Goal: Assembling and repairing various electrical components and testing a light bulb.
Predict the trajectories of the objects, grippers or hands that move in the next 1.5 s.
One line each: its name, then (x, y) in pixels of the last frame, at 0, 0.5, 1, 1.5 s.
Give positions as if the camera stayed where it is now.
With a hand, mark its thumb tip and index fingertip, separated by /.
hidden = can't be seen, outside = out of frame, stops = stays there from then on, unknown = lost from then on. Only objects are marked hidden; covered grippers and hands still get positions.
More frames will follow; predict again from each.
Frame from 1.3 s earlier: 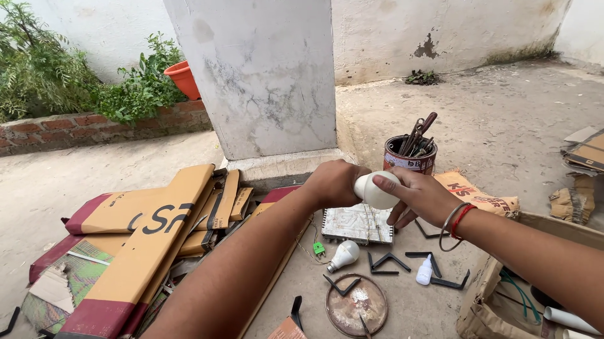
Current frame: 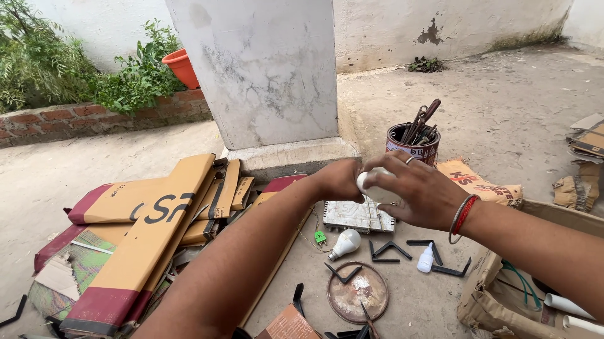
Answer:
right hand: (376, 211)/(366, 178) (381, 209)/(365, 187) (375, 212)/(367, 180) (375, 197)/(372, 171)

